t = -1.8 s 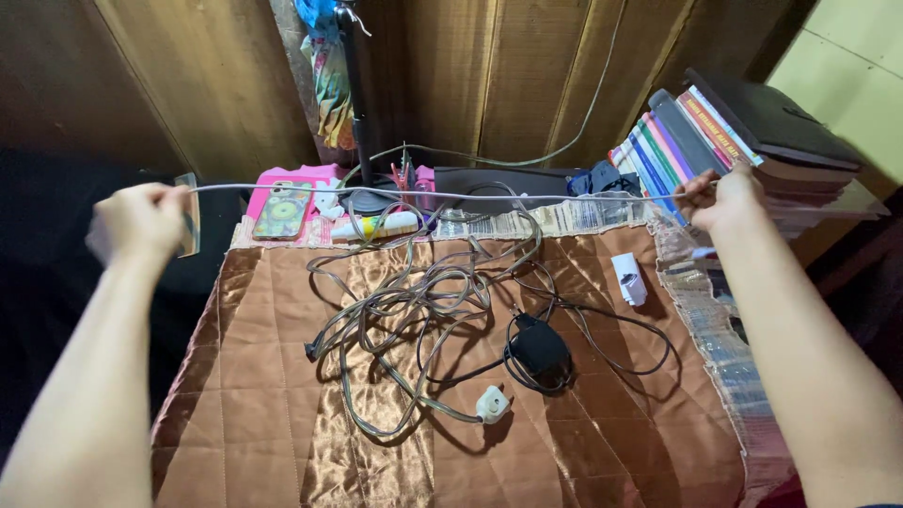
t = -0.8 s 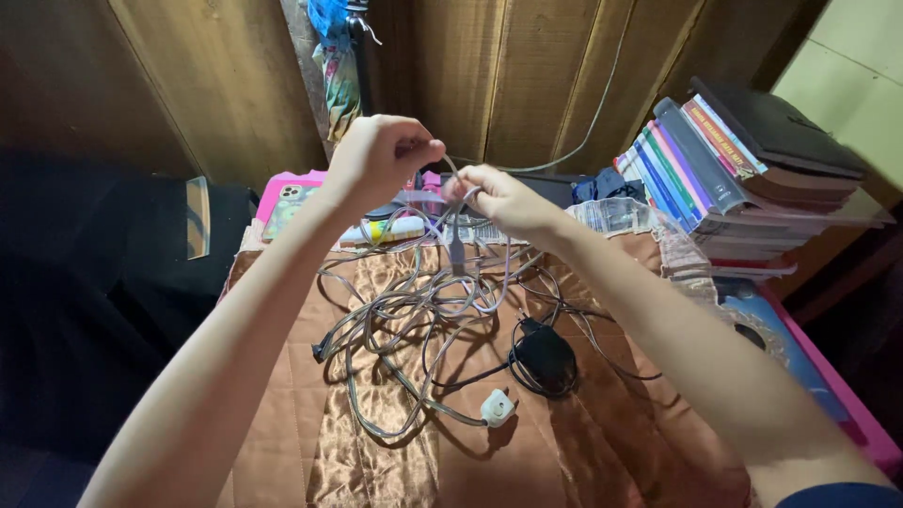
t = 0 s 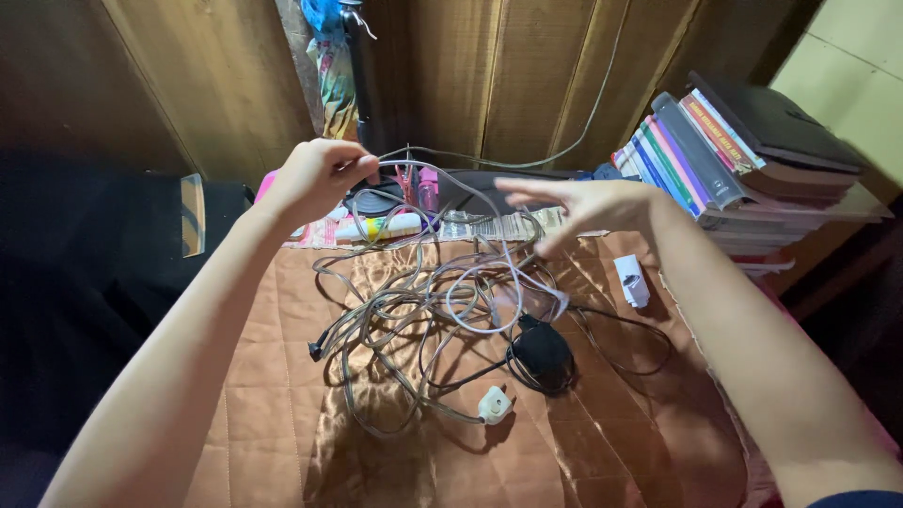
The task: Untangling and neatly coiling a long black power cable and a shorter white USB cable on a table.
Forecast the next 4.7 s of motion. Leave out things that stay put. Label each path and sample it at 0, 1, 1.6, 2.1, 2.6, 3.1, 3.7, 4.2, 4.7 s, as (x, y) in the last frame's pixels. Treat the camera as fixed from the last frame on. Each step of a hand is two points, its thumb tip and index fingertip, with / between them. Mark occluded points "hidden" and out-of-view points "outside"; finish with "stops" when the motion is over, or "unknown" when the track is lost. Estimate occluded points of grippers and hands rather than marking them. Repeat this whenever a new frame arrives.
white USB cable: (497, 233) (471, 165) (478, 111) (472, 34) (450, 151) (446, 145) (417, 162) (432, 237) (462, 157)
left hand: (377, 165)/(369, 177) (347, 124)/(353, 138) (402, 96)/(408, 122) outside (443, 81)/(444, 85) (426, 136)/(417, 173) (394, 169)/(388, 172) (480, 140)/(475, 176) (443, 103)/(470, 115)
right hand: (529, 251)/(495, 179) (503, 162)/(508, 189) (507, 108)/(515, 149) (612, 122)/(613, 144) (527, 122)/(517, 152) (546, 135)/(547, 161) (558, 107)/(559, 134) (553, 86)/(539, 109) (518, 142)/(512, 145)

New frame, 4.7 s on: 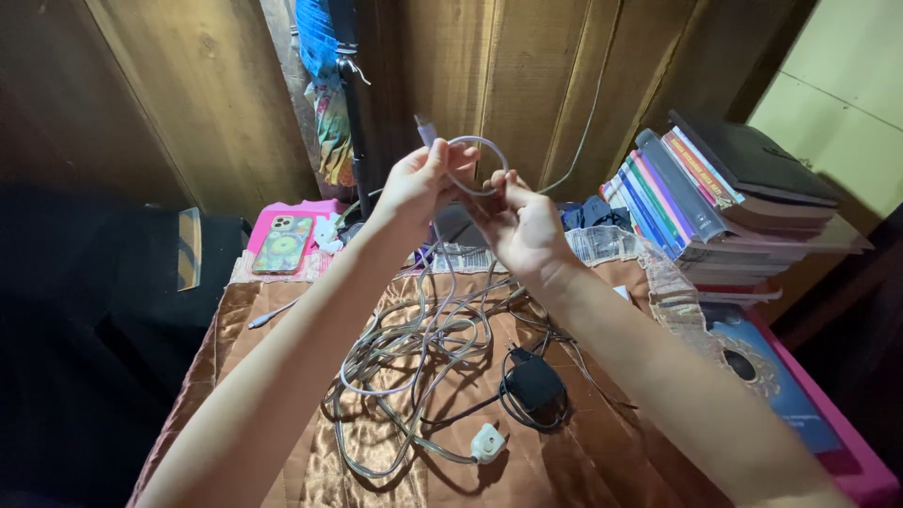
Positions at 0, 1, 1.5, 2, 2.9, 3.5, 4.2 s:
white USB cable: (459, 190) (455, 218) (448, 227) (421, 190) (432, 188) (433, 223) (416, 161)
left hand: (440, 141)/(466, 151) (430, 172)/(430, 197) (440, 187)/(457, 197) (376, 128)/(377, 135) (423, 135)/(444, 156) (430, 179)/(456, 219) (358, 89)/(408, 117)
right hand: (511, 176)/(505, 180) (504, 193)/(514, 215) (462, 179)/(453, 195) (472, 236)/(476, 261) (443, 211)/(440, 227) (497, 203)/(493, 210) (460, 214)/(437, 223)

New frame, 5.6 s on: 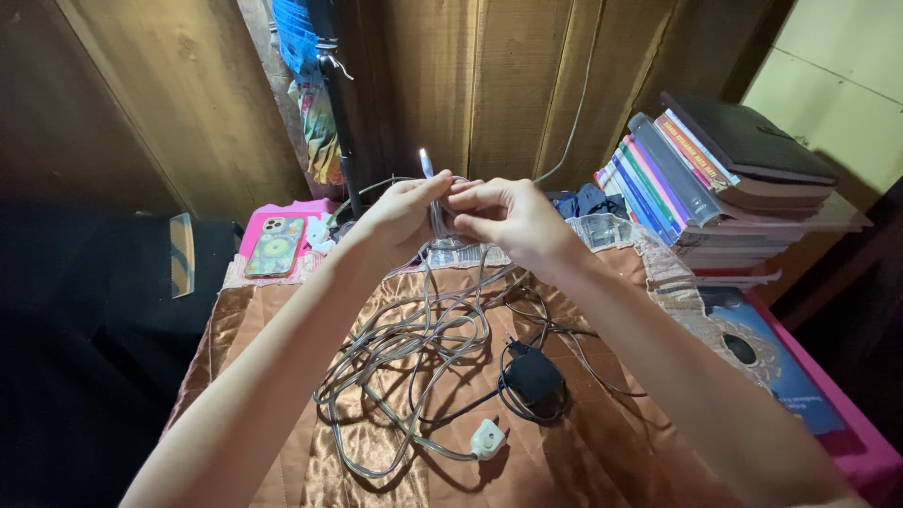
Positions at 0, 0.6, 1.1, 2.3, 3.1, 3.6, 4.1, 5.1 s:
white USB cable: (440, 209) (447, 196) (467, 199) (457, 210) (457, 223) (456, 227) (455, 225) (489, 210)
left hand: (446, 169)/(472, 186) (434, 165)/(449, 181) (466, 176)/(475, 188) (443, 177)/(458, 189) (452, 190)/(458, 187) (457, 193)/(462, 180) (456, 188)/(465, 174) (479, 208)/(481, 199)
right hand: (457, 224)/(446, 204) (456, 202)/(477, 159) (474, 188)/(474, 185) (484, 182)/(462, 200) (473, 197)/(458, 205) (467, 206)/(459, 215) (470, 204)/(459, 214) (503, 195)/(496, 200)

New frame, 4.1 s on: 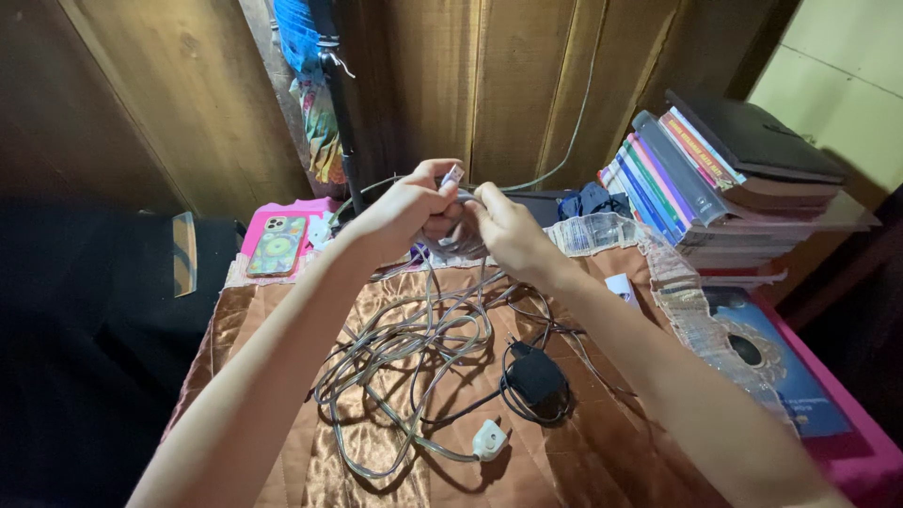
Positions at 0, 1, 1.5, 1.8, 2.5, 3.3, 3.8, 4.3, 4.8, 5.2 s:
white USB cable: (456, 223) (490, 208) (522, 203) (534, 205) (471, 220) (474, 214) stops
left hand: (457, 186)/(465, 172) (480, 206)/(482, 197) (512, 197)/(515, 191) (524, 199)/(528, 193) (459, 219)/(460, 215) (466, 198)/(464, 199) (480, 226)/(467, 208) (476, 234)/(466, 209) (475, 229)/(467, 207) (477, 225)/(467, 202)
right hand: (471, 202)/(460, 212) (504, 193)/(497, 198) (536, 199)/(534, 203) (550, 198)/(554, 193) (483, 207)/(486, 208) (480, 188)/(481, 197) (482, 209)/(480, 202) (497, 224)/(478, 202) (491, 217)/(476, 200) (489, 214)/(480, 197)

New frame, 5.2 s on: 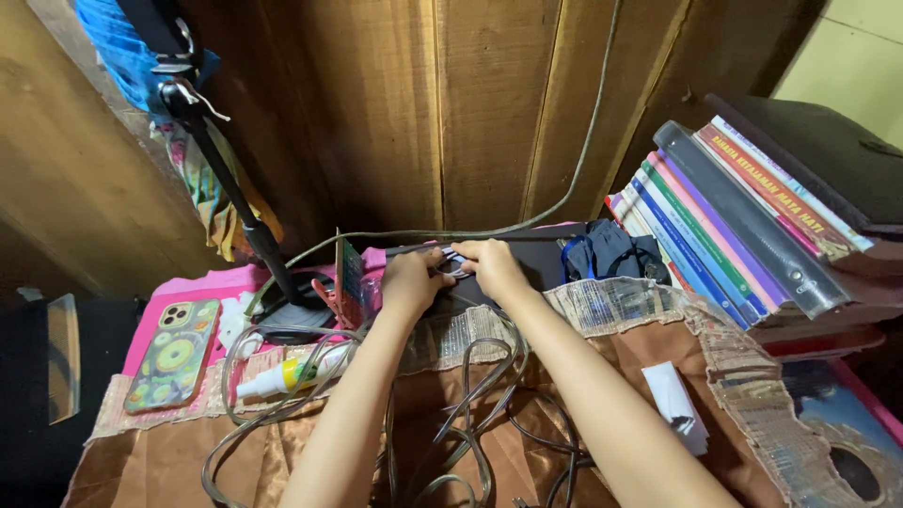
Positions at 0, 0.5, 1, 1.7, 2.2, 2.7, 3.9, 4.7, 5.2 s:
white USB cable: (453, 264) (452, 262) (452, 261) (419, 262) (437, 327) (412, 354) (443, 331) (424, 368) (448, 334)
left hand: (450, 280)/(436, 250) (455, 286)/(434, 240) (439, 257)/(437, 250) (354, 256)/(360, 262) (357, 349)/(373, 376) (286, 284)/(301, 306) (406, 221)/(424, 248) (329, 206)/(366, 215) (419, 288)/(448, 315)
right hand: (464, 262)/(452, 241) (451, 244)/(451, 232) (457, 237)/(451, 232) (499, 211)/(495, 218) (477, 244)/(517, 227) (574, 217)/(584, 232) (443, 261)/(425, 267) (481, 399)/(498, 420) (478, 338)/(496, 312)

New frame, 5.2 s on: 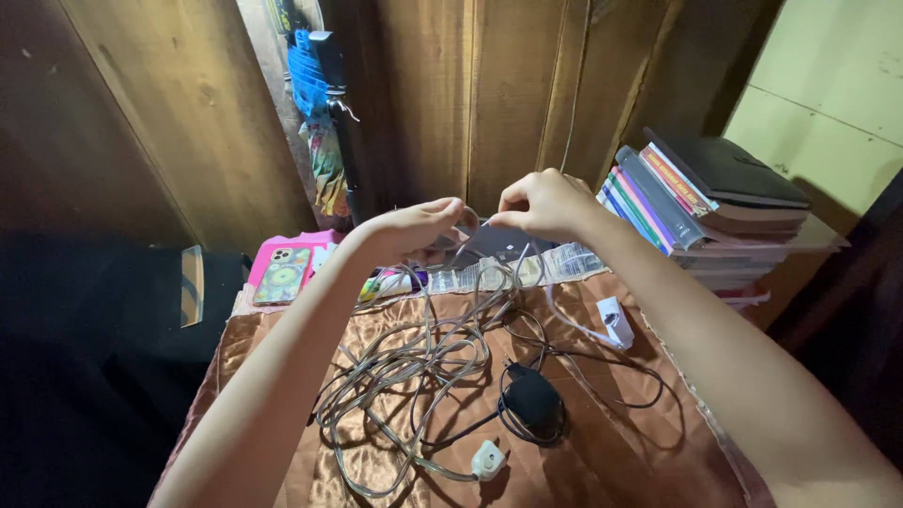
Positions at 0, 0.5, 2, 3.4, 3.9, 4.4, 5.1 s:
white USB cable: (476, 233) (482, 243) (468, 220) (425, 254) (421, 237) (471, 241) (456, 248)
left hand: (461, 203)/(476, 228) (478, 225)/(479, 248) (457, 191)/(465, 218) (320, 142)/(334, 176) (398, 158)/(415, 187) (444, 219)/(458, 250) (453, 208)/(472, 240)
right hand: (493, 228)/(505, 221) (487, 237)/(489, 234) (503, 176)/(497, 179) (532, 266)/(531, 274) (429, 286)/(414, 277) (480, 212)/(487, 234) (459, 205)/(462, 216)

